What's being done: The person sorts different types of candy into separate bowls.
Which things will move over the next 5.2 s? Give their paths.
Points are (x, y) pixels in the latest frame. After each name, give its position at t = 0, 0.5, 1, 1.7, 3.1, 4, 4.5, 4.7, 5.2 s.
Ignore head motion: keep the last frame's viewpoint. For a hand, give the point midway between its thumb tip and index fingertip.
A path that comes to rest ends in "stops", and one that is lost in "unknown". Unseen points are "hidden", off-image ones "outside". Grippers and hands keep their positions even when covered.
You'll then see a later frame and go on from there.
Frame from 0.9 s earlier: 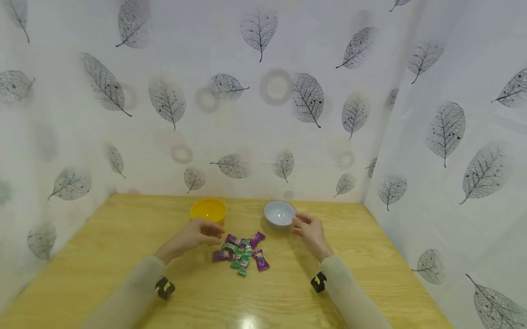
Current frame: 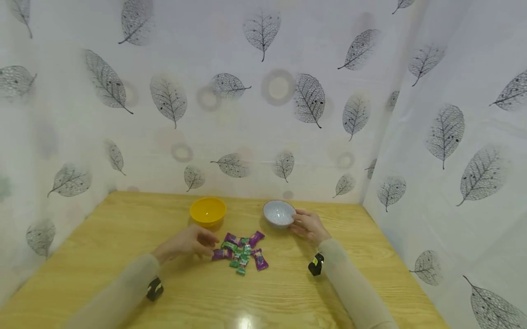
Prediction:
purple wrapped candy: (222, 254) (223, 254) (223, 256) (222, 258) (239, 233) (256, 221) (265, 216) (268, 214) (275, 218)
left hand: (215, 249) (219, 255) (219, 258) (219, 259) (236, 238) (255, 225) (265, 221) (267, 218) (271, 214)

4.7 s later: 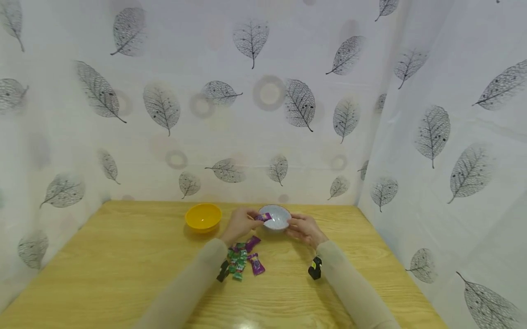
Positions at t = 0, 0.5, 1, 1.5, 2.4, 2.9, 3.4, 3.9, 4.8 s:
purple wrapped candy: (263, 218) (270, 222) stops
purple wrapped candy: (228, 244) (228, 244) (228, 244) (228, 244) (228, 243) (231, 245) (231, 245) (234, 241) (249, 224)
left hand: (262, 222) (266, 218) (261, 220) (250, 228) (229, 243) (229, 246) (227, 247) (233, 244) (248, 228)

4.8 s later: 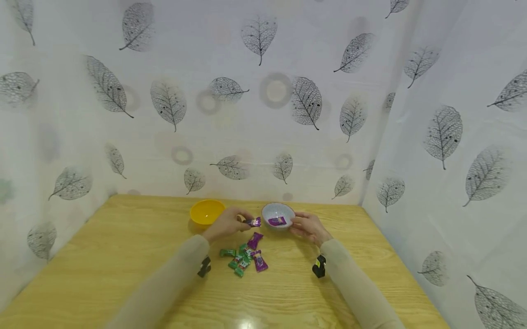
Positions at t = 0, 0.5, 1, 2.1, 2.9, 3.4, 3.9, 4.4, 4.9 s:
purple wrapped candy: (254, 222) (264, 215) (275, 215) stops
left hand: (252, 226) (263, 218) (274, 218) (264, 217) (255, 236) (256, 238) (257, 241) (252, 242) (252, 241)

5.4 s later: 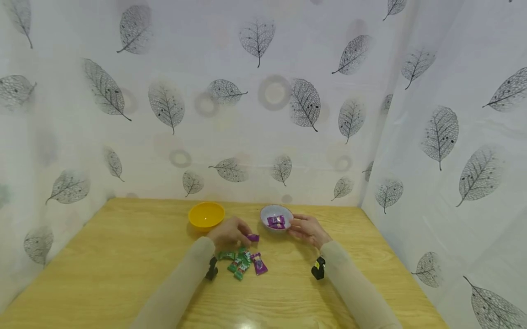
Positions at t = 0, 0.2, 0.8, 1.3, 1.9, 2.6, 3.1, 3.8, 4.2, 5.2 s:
purple wrapped candy: (252, 238) (253, 236) (254, 229) (259, 222) (267, 214) (270, 213) (272, 214) (270, 222) stops
left hand: (250, 242) (251, 242) (253, 233) (259, 226) (265, 218) (268, 215) (269, 216) (266, 219) (262, 230) (257, 252)

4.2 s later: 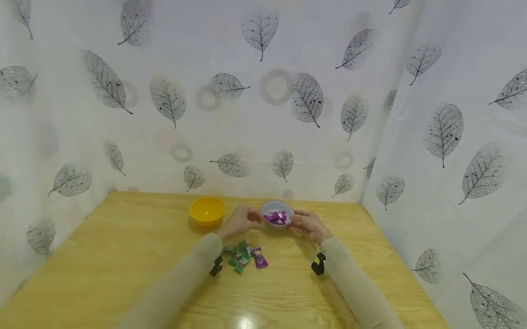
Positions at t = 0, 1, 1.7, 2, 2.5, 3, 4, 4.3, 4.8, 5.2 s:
purple wrapped candy: (259, 259) (259, 259) (260, 259) (261, 259) (262, 254) (264, 249) (265, 235) (267, 226) (269, 214) (271, 206)
left hand: (263, 225) (258, 247) (259, 257) (259, 258) (260, 254) (261, 249) (263, 237) (264, 227) (265, 217) (267, 209)

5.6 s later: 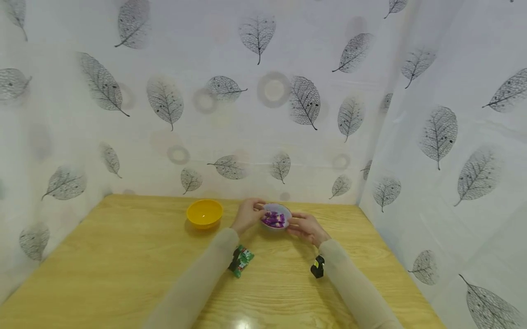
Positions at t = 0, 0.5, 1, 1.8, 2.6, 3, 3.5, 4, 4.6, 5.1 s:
left hand: (265, 208) (260, 208) (255, 209) (232, 214) (197, 204) (187, 204) (188, 209) stops
right hand: (289, 219) (290, 219) (292, 219) (291, 213) (274, 220) (264, 231) (253, 245) (248, 251) stops

